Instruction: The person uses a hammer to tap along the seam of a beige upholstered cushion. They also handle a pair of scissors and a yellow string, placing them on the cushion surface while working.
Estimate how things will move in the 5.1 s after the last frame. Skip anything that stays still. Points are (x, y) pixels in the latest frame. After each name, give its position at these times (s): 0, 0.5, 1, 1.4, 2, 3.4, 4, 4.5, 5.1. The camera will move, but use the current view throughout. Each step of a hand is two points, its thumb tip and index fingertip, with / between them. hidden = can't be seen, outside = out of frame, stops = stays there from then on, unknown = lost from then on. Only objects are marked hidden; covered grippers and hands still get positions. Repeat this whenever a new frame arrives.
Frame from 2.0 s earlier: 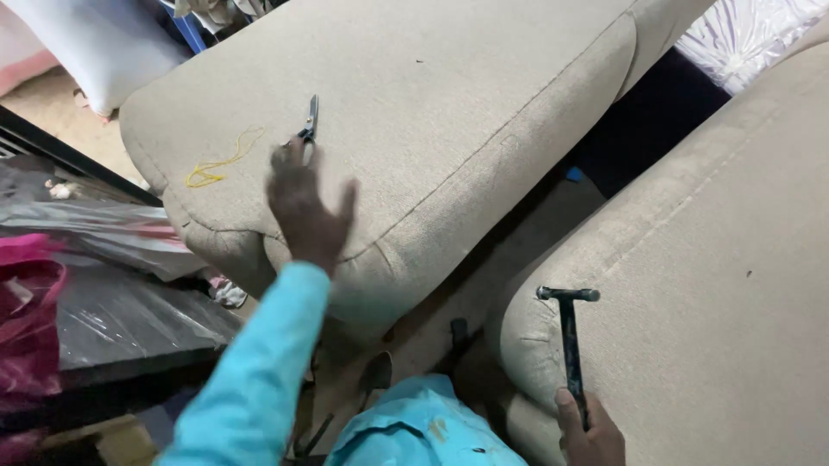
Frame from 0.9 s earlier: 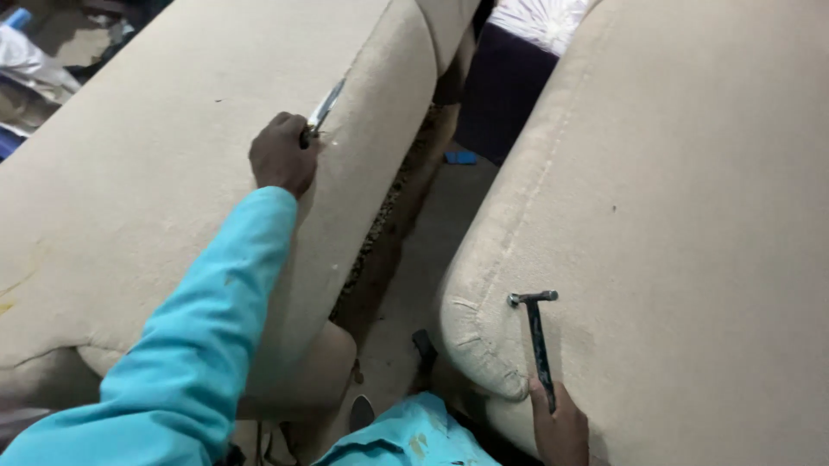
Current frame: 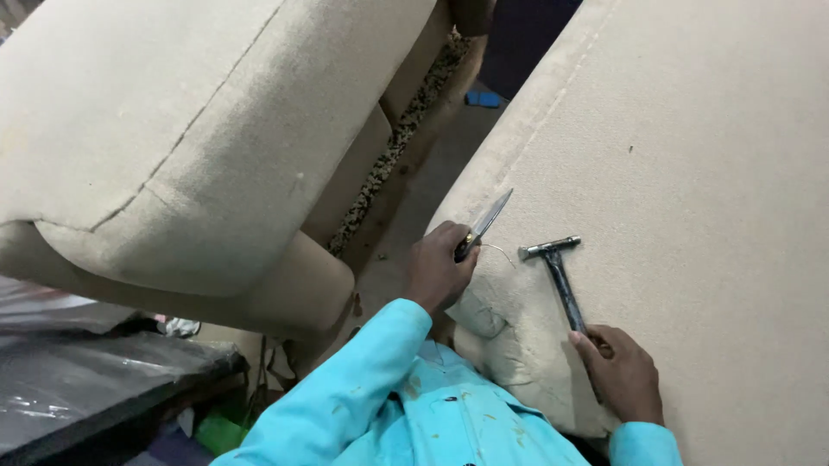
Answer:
black-handled hammer: (566, 291) (567, 308) (567, 308) (567, 308) (567, 308) (567, 308) (567, 308) (584, 298) (547, 338)
black-handled scissors: (473, 238) (531, 247) (521, 214) (522, 216) (522, 217) (520, 218) (520, 221) (516, 228) (516, 233)
curved needle with short thread: (500, 251) (549, 228) (594, 207) (602, 201) (606, 191) (713, 197) (734, 203) stops
left hand: (477, 248)/(471, 240) (530, 264)/(522, 253) (534, 218)/(517, 211) (528, 223)/(520, 213) (527, 223)/(521, 208) (522, 224)/(518, 205) (523, 227)/(520, 208) (521, 238)/(518, 212) (502, 242)/(514, 222)
right hand: (574, 336)/(582, 335) (550, 264)/(546, 259) (610, 219)/(611, 215) (627, 201)/(624, 200) (627, 191)/(622, 188) (722, 201)/(706, 199) (734, 247)/(751, 251) (605, 342)/(608, 330) (567, 378)/(576, 377)

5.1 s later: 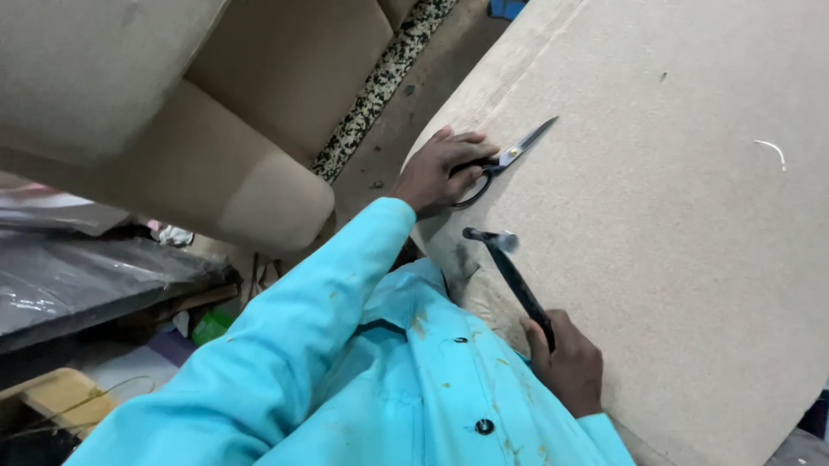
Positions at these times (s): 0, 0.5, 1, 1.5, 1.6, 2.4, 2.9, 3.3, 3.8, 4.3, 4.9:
black-handled hammer: (514, 281) (486, 263) (507, 277) (493, 286) (494, 286) (462, 283) (499, 288) (495, 297) (495, 302) (501, 301) (511, 317)
left hand: (481, 171)/(497, 148) (467, 159)/(481, 148) (469, 159)/(482, 145) (460, 153)/(478, 143) (458, 156)/(478, 144) (449, 154)/(472, 142) (456, 167)/(475, 147) (454, 168)/(473, 151) (452, 170)/(471, 152) (453, 171)/(472, 153) (476, 204)/(484, 151)
right hand: (527, 324)/(539, 324) (500, 299)/(525, 309) (512, 321)/(520, 316) (505, 336)/(497, 348) (500, 331)/(507, 337) (464, 323)/(478, 327) (495, 335)/(505, 348) (487, 340)/(495, 356) (486, 341)/(494, 356) (490, 342)/(492, 356) (508, 353)/(515, 367)

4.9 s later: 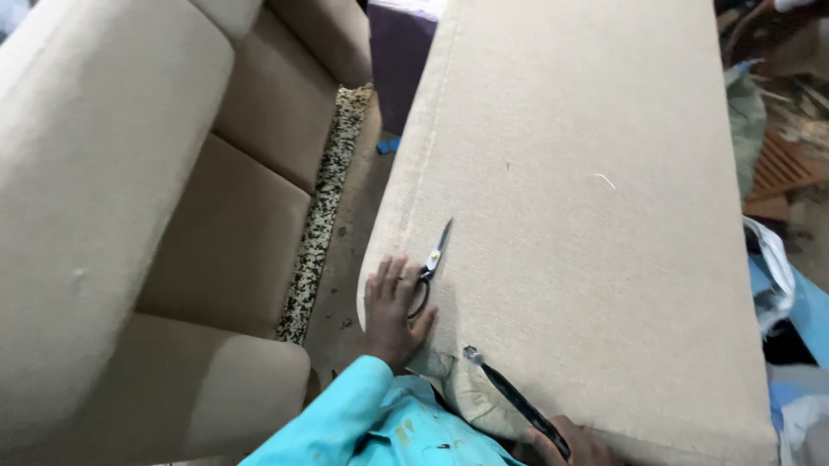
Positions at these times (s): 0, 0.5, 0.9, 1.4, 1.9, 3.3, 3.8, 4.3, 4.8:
black-handled hammer: (509, 392) (507, 384) (506, 377) (504, 369) (506, 371) (558, 427) (572, 436) (627, 461) (601, 456)
left hand: (434, 310)/(420, 269) (455, 364)/(454, 322) (457, 386)/(434, 321) (459, 382)/(434, 318) (463, 384)/(441, 326) (480, 398)/(464, 337) (472, 378)/(463, 338) stops

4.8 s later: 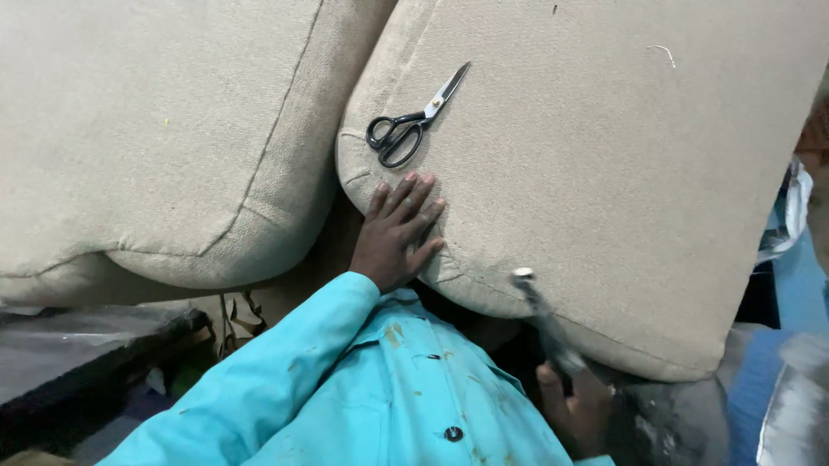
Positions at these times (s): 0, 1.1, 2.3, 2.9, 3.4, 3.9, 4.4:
black-handled hammer: (553, 339) (554, 319) (615, 316) (534, 311) (574, 287) (576, 293) (576, 293)
left hand: (443, 239)/(445, 201) (455, 243)/(454, 201) stops
right hand: (543, 367)/(548, 372) (555, 365)/(564, 380) (590, 356)/(583, 373) (534, 352)/(544, 360) (561, 325)/(566, 341) (662, 284)/(757, 290) (647, 280)/(701, 282)

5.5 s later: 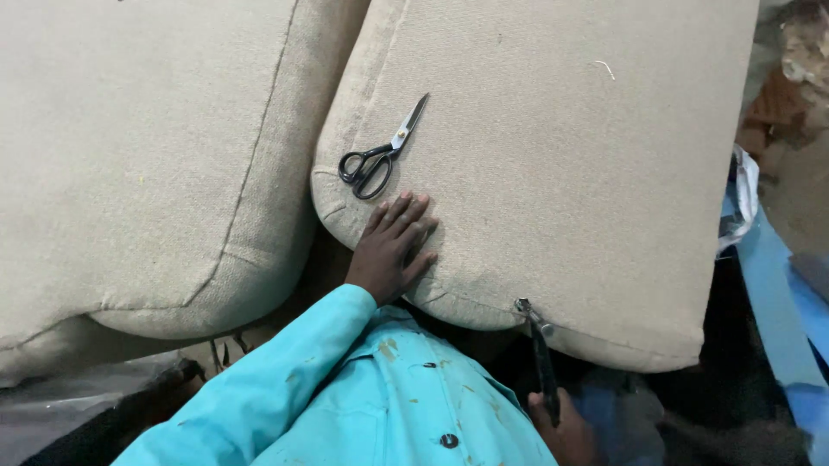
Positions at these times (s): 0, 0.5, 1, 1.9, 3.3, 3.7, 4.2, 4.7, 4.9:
black-handled hammer: (543, 359) (552, 348) (561, 337) (542, 254) (545, 268) (550, 262) (556, 260) (563, 258) (563, 255)
left hand: (435, 254)/(437, 220) (434, 263)/(433, 223) (427, 270)/(426, 230) (400, 206)/(401, 196) (405, 117)/(404, 70) (412, 109)/(404, 55) (414, 106)/(402, 57) (402, 101)/(352, 66) (393, 102)/(353, 61)

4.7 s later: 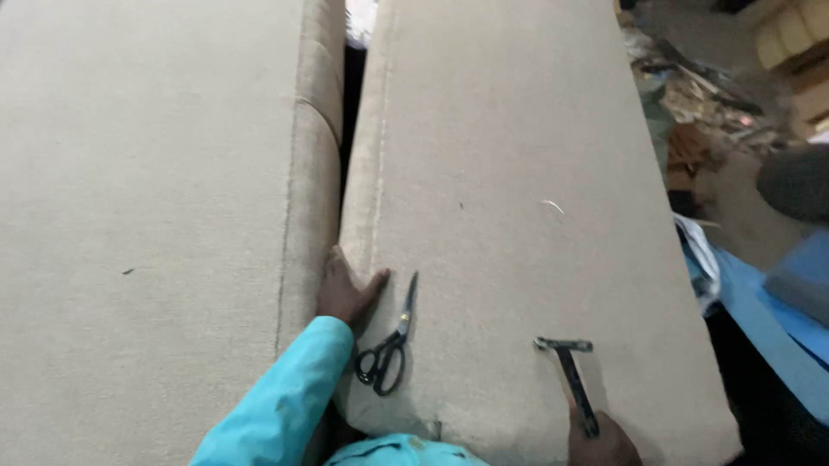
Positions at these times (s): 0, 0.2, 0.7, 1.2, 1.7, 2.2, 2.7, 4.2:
black-handled hammer: (575, 382) (573, 376) (573, 420) outside (568, 461) (403, 266) (426, 249) (402, 266)
right hand: (566, 407)/(580, 451) (566, 403)/(575, 440) (556, 455)/(555, 439) outside outside (420, 301)/(441, 313) (436, 291)/(447, 304) (413, 292)/(434, 314)

